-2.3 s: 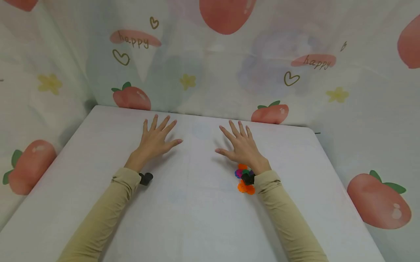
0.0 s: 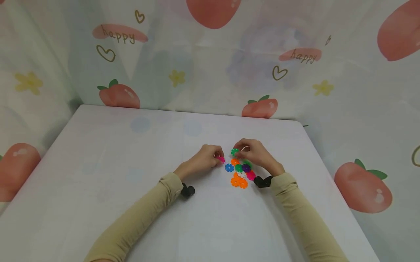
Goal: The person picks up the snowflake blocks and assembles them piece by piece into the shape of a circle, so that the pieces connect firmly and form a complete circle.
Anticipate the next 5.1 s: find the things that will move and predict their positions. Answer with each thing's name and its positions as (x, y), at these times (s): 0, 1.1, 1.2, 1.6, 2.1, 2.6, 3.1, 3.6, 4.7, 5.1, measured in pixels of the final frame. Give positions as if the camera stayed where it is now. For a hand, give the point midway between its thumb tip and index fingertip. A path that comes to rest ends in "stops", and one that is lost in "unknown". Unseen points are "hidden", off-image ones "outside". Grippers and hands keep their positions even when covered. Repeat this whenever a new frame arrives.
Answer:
pink snowflake block: (222, 159) (191, 141) (191, 141) (190, 143) (188, 148) (185, 158) (180, 159) (178, 159) (180, 159) (182, 160)
green snowflake block: (235, 152) (199, 142) (198, 143) (196, 144) (193, 145) (190, 152) (185, 154) (183, 153) (186, 153) (187, 154)
blue snowflake block: (229, 167) (229, 167) (229, 167) (229, 167) (229, 167) (229, 167) (229, 167) (229, 167) (210, 153) (201, 150)
left hand: (229, 160) (198, 141) (198, 141) (197, 143) (195, 142) (195, 149) stops
right hand: (242, 152) (206, 141) (205, 141) (203, 142) (201, 142) (196, 145) (214, 151) (233, 161) (217, 155) (208, 152)

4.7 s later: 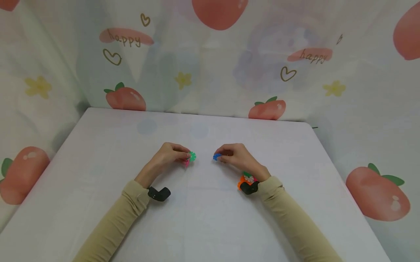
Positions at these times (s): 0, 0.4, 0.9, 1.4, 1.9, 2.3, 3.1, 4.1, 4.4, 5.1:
pink snowflake block: (186, 162) (188, 164) (189, 164) (192, 167) (193, 172) (190, 169) stops
blue snowflake block: (217, 156) (207, 154) (198, 154) (199, 156) (196, 157) (194, 154) stops
orange snowflake block: hidden hidden hidden hidden hidden hidden (244, 166) (243, 164) (236, 160) (212, 151)
right hand: (224, 158) (214, 155) (206, 156) (208, 156) (207, 155) (222, 155) (253, 163) (251, 164) (242, 158) (218, 148)

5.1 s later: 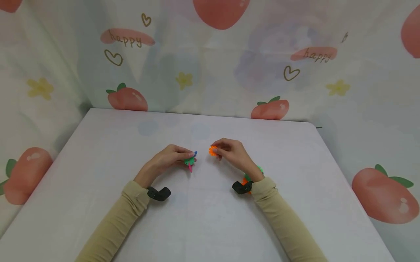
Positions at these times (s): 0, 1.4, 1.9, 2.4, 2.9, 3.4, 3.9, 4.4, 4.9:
pink snowflake block: (190, 168) (191, 171) (188, 174) (188, 175) (188, 175) (189, 175) stops
orange snowflake block: (213, 151) (198, 152) (193, 154) stops
orange snowflake block: (244, 188) (244, 188) (244, 188) (244, 188) (244, 188) (244, 186) (241, 179) (227, 165) (214, 157)
right hand: (220, 149) (204, 148) (211, 148) (234, 156) (252, 170) (251, 185) (249, 179) (235, 166) (222, 158)

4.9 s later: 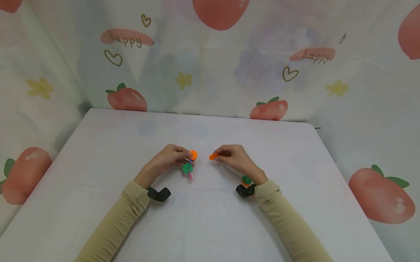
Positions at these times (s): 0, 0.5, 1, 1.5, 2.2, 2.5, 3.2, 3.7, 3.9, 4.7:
pink snowflake block: (190, 177) (190, 177) (193, 177) (198, 181) stops
orange snowflake block: (213, 156) (202, 153) (200, 154) (199, 155) stops
green snowflake block: (247, 180) (247, 180) (247, 180) (247, 180) (247, 180) (247, 180) (242, 173) (229, 161) (223, 157) (203, 148)
right hand: (221, 158) (210, 154) (207, 154) (207, 154) (235, 160) (248, 169) (248, 173) (234, 158) (228, 155) (210, 146)

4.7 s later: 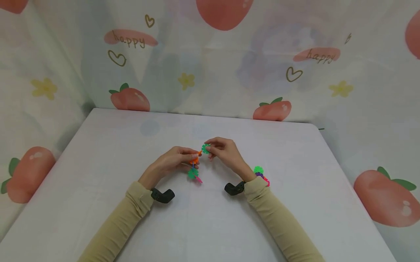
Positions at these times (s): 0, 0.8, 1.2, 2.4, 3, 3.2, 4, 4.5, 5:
green snowflake block: (193, 174) (193, 176) (192, 176) (198, 182) stops
orange snowflake block: (195, 162) (195, 164) (194, 164) (191, 168) stops
orange snowflake block: (199, 154) (199, 156) (198, 156) (192, 160) stops
green snowflake block: (205, 148) (203, 152) (203, 152) (198, 155) (194, 154) stops
orange snowflake block: (249, 183) (249, 183) (249, 183) (249, 183) (249, 183) (249, 183) (248, 181) (239, 171) (222, 162)
right hand: (213, 147) (210, 150) (209, 149) (209, 150) (236, 159) (246, 163) (256, 181) (246, 169) (231, 160)

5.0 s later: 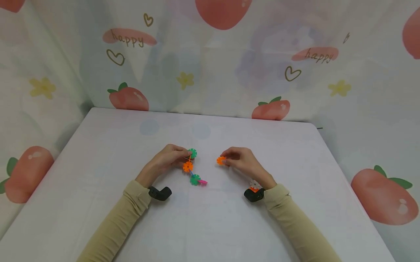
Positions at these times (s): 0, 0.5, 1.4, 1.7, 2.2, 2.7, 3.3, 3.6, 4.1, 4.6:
green snowflake block: (193, 154) (194, 154) (195, 155) (194, 156) (195, 155) (193, 160) (188, 158) stops
orange snowflake block: (221, 161) (207, 151) (203, 153) (201, 153) (201, 153) (198, 155) (193, 151) stops
right hand: (230, 159) (216, 153) (212, 154) (210, 154) (209, 153) (207, 152) (241, 157) (257, 164) (272, 175) (267, 178)

